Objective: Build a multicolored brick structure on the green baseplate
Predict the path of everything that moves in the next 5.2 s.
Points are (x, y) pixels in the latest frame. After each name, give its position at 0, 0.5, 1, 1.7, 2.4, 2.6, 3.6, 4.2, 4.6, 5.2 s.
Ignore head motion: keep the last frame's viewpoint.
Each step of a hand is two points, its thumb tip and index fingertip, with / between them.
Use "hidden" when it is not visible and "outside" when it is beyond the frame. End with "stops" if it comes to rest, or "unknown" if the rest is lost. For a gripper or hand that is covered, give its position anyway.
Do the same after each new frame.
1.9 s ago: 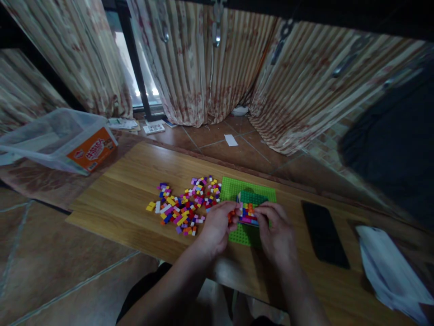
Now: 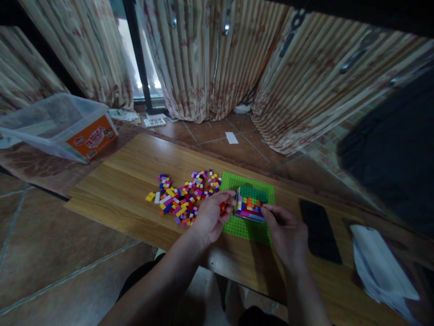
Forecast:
handful of small orange bricks: (224, 208) (224, 209) (223, 210) (226, 210) (233, 220) (230, 213) (220, 205) stops
small orange brick: hidden hidden hidden hidden hidden (250, 208) (258, 207) (264, 206) (263, 206) (258, 206)
left hand: (229, 196)/(234, 194) (230, 197)/(235, 196) (229, 197)/(235, 196) (234, 199)/(239, 197) (250, 204)/(254, 204) (243, 197)/(249, 201) (227, 192)/(231, 194) stops
right hand: (264, 209)/(262, 207) (257, 208)/(254, 207) (260, 207)/(259, 203) (258, 205)/(259, 204) (246, 213)/(243, 210) (252, 213)/(249, 211) (261, 210)/(259, 209) (265, 207)/(265, 204) (262, 206)/(264, 203) (260, 206)/(263, 201)

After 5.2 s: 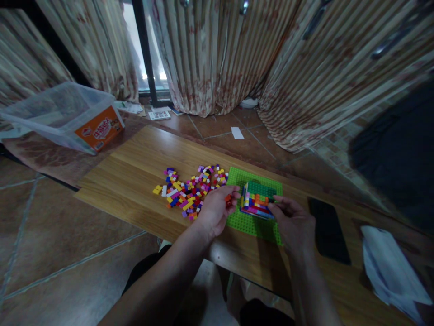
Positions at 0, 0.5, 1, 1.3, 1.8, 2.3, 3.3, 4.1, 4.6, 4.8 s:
left hand: (236, 188)/(240, 191) (229, 174)/(248, 185) (229, 175)/(247, 186) (228, 175)/(245, 185) (227, 178)/(242, 185) (226, 178)/(240, 185) (232, 176)/(250, 186) (230, 182)/(237, 184) (233, 185)/(238, 186) (233, 185)/(238, 186)
right hand: (269, 202)/(272, 197) (253, 207)/(250, 202) (246, 206)/(240, 204) (280, 203)/(279, 200) (279, 202)/(275, 201) (271, 200)/(272, 198) (272, 201)/(268, 195) (281, 205)/(278, 202) (271, 200)/(272, 197) (271, 201)/(272, 201)

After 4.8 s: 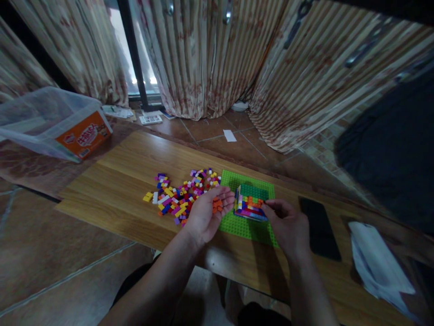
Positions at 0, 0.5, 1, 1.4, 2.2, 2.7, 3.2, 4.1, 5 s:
handful of small orange bricks: (218, 206) (217, 206) (217, 206) (219, 206) (232, 209) (226, 212) hidden hidden (226, 209)
small orange brick: hidden hidden hidden hidden (237, 207) (244, 204) (247, 199) hidden hidden
left hand: (224, 190)/(229, 191) (223, 190)/(229, 191) (223, 189)/(228, 191) (223, 188)/(230, 191) (222, 180)/(246, 188) (223, 182)/(239, 191) (236, 198)/(240, 200) (244, 201)/(253, 207) (218, 182)/(241, 189)
right hand: (263, 204)/(264, 204) (262, 203)/(262, 204) (265, 201)/(267, 202) (262, 201)/(265, 205) (242, 211)/(237, 201) (249, 207)/(247, 207) (249, 200)/(249, 202) (256, 209)/(246, 199) (240, 214)/(237, 206)

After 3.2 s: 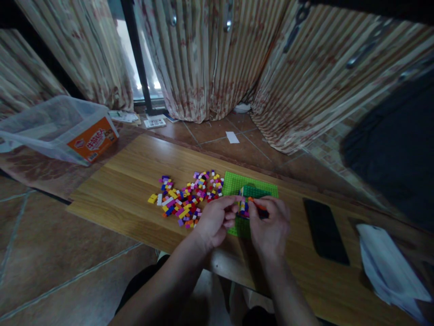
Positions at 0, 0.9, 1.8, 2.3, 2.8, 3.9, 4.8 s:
small orange brick: hidden hidden (236, 212) (252, 205) (247, 203) (250, 200) hidden
left hand: (239, 200)/(243, 201) (247, 203)/(257, 209) (221, 184)/(244, 191) (226, 187)/(239, 194) (244, 206)/(251, 207) (248, 209)/(257, 212) (236, 188)/(252, 201)
right hand: (253, 202)/(252, 204) (259, 211)/(249, 200) (243, 216)/(241, 208) (258, 210)/(257, 207) (251, 207)/(250, 204) (254, 202)/(254, 201) (244, 215)/(239, 210)

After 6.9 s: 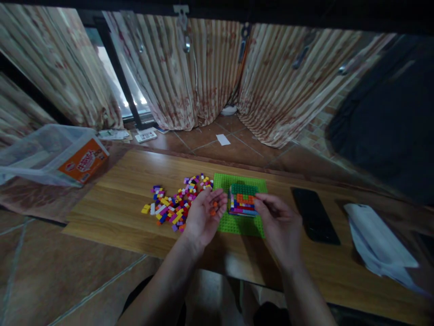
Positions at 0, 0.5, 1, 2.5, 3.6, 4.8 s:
handful of small orange bricks: (214, 209) (190, 206) hidden hidden hidden hidden
left hand: (211, 189)/(221, 192) (185, 184)/(197, 187) (166, 171)/(177, 181) (175, 183)/(175, 190) (179, 198)/(185, 202) (163, 186)/(169, 188)
right hand: (256, 201)/(253, 198) (212, 207)/(207, 205) (202, 210)/(204, 207) (200, 207)/(199, 204) (199, 215)/(195, 218) (198, 212)/(192, 213)

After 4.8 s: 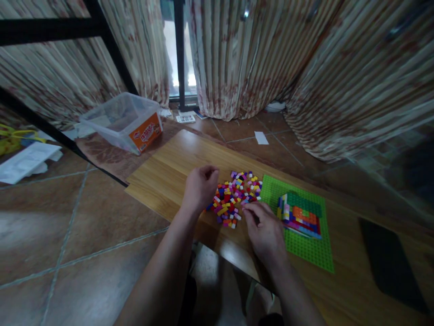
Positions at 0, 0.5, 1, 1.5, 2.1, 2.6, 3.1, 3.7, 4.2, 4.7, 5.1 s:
left hand: (218, 173)/(221, 176) (220, 171)/(221, 178) (251, 196)/(241, 209) (250, 207)/(254, 212) (247, 216)/(255, 219) (227, 188)/(232, 189) (247, 193)/(246, 196) (248, 196)/(247, 198) (244, 197)/(245, 198) (242, 199)/(244, 202) (243, 185)/(247, 188)
right hand: (248, 210)/(240, 208) (233, 204)/(228, 201) (247, 204)/(243, 202) (317, 206)/(314, 200) (304, 212)/(299, 209) (250, 209)/(245, 208) (262, 198)/(255, 193) (259, 197)/(252, 197) (265, 191)/(258, 187) (264, 181)/(257, 183) (261, 178)/(258, 183)

